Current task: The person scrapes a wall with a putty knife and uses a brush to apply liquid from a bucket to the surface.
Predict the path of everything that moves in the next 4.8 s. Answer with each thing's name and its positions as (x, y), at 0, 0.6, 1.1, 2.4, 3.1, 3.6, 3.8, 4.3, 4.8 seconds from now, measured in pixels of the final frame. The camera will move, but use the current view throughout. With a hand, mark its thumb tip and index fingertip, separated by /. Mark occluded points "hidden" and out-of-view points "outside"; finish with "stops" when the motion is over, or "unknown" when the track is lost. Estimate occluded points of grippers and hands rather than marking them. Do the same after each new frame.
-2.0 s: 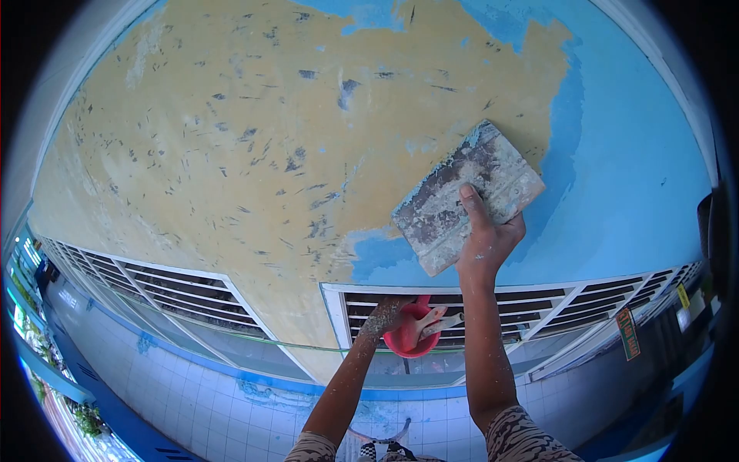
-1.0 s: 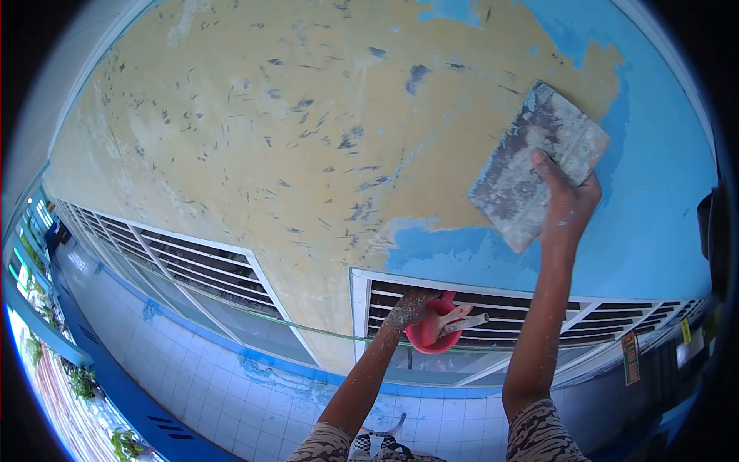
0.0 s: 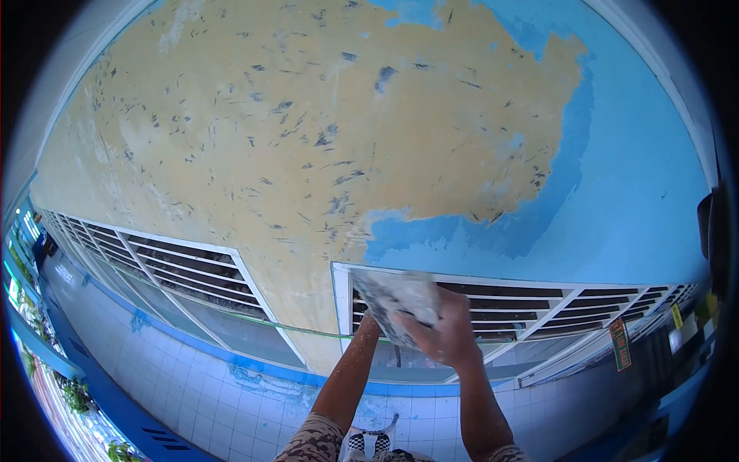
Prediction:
wide rectangular metal scraper: (396, 305) (472, 421) (447, 384) (432, 388) (444, 390) (438, 390) (449, 391) (503, 399) (484, 390)
red plastic dipper with brush and putty knife: hidden (390, 364) (373, 401) (398, 401) (410, 406) (406, 410) (416, 405) (406, 352) (322, 273)
left hand: (406, 302)/(418, 285) (382, 347)/(396, 335) (357, 389)/(366, 377) (383, 403)/(376, 387) (348, 398)/(345, 401) (380, 396)/(380, 388) (390, 391)/(390, 381) (373, 331)/(379, 323) (290, 251)/(282, 237)
right hand: (399, 317)/(404, 293) (474, 415)/(482, 412) (447, 378)/(452, 372) (422, 397)/(433, 388) (436, 399)/(446, 387) (434, 402)/(444, 391) (440, 394)/(452, 387) (509, 389)/(515, 381) (501, 380)/(500, 372)

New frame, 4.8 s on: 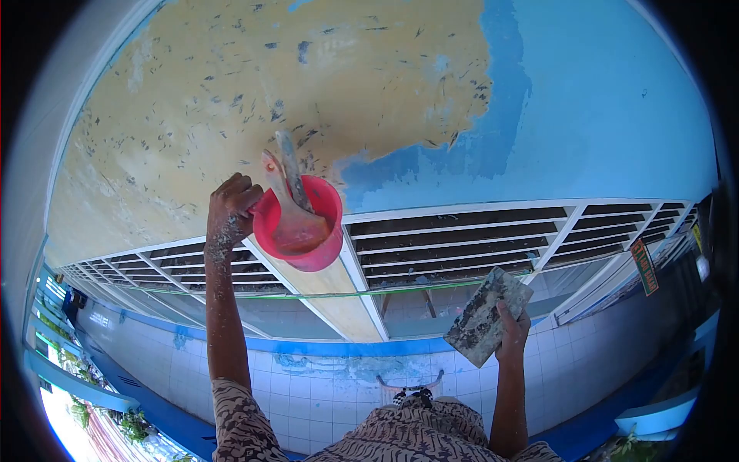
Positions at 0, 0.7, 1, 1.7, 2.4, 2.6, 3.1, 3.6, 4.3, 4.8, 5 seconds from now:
wide rectangular metal scraper: (488, 316) (495, 258) (498, 200) (486, 178) (496, 168) (494, 168) (482, 124) (489, 162) (487, 168) (479, 152) (478, 174)
red plastic dipper with brush and putty knife: (298, 222) (296, 186) (303, 178) (321, 175) stops
left hand: (268, 210)/(258, 199) (263, 166)/(249, 113) (275, 156)/(256, 98) (286, 132)/(272, 94) (294, 136)/(270, 95) (299, 141)/(272, 97) (296, 137)/(270, 94) (287, 135)/(272, 95) stops
right hand: (503, 303)/(503, 297) (513, 253)/(520, 241) (512, 194)/(527, 187) (502, 167)/(513, 173) (507, 156)/(515, 159) (505, 157)/(516, 159) (485, 125)/(504, 122) (500, 155)/(517, 158) (499, 160)/(516, 166) (493, 149)/(511, 152) (489, 163)/(506, 167)

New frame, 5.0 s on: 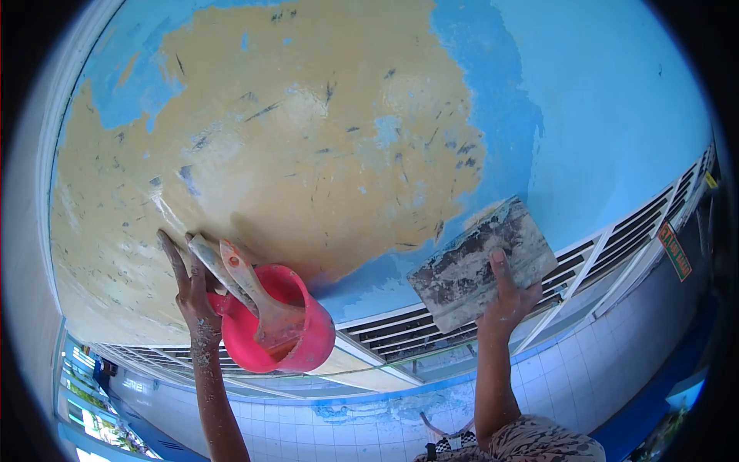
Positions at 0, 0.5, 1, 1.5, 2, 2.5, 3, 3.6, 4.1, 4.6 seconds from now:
wide rectangular metal scraper: (482, 264) (476, 260) (469, 269) (470, 269) (476, 263) (474, 241) (486, 256) (499, 242) (514, 240) (516, 249)
right hand: (496, 251)/(520, 240) (488, 255)/(513, 246) (483, 261)/(508, 253) (481, 259)/(508, 248) (485, 252)/(507, 239) (488, 234)/(507, 221) (505, 236)/(524, 224) (518, 221)/(536, 207) (530, 227)/(548, 213) (533, 235)/(546, 226)

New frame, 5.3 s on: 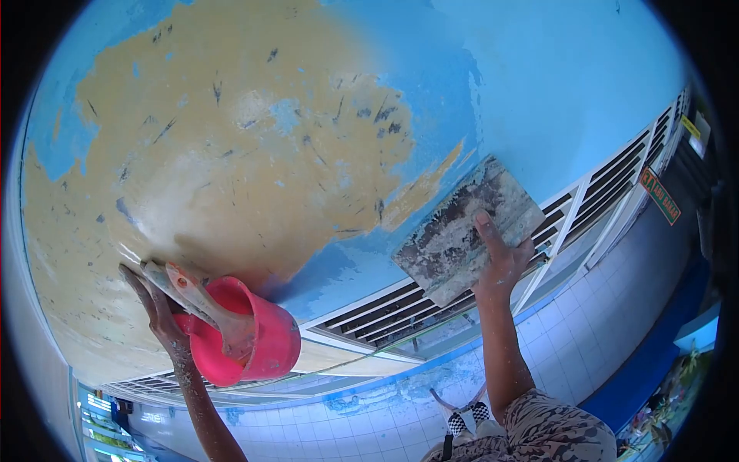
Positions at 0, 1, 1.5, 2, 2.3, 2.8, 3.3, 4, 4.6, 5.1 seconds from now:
wide rectangular metal scraper: (469, 230) (459, 187) (457, 215) (419, 193) (414, 213) (421, 238) (424, 227) (435, 222) (446, 226) (449, 199)
left hand: (187, 291)/(144, 267) (185, 291)/(146, 265) (181, 293)/(149, 267) (188, 292)/(146, 265) (194, 295)/(146, 266) (198, 296)/(146, 265) (197, 295)/(143, 265) (200, 298)/(146, 267) (194, 295)/(147, 266) (190, 293)/(147, 266)
right hand: (482, 209)/(503, 197) (481, 175)/(498, 167) (468, 200)/(493, 181) (433, 187)/(464, 163) (432, 200)/(461, 180) (431, 220)/(465, 201) (439, 204)/(468, 186) (449, 200)/(476, 178) (462, 197)/(483, 176) (465, 180)/(486, 163)

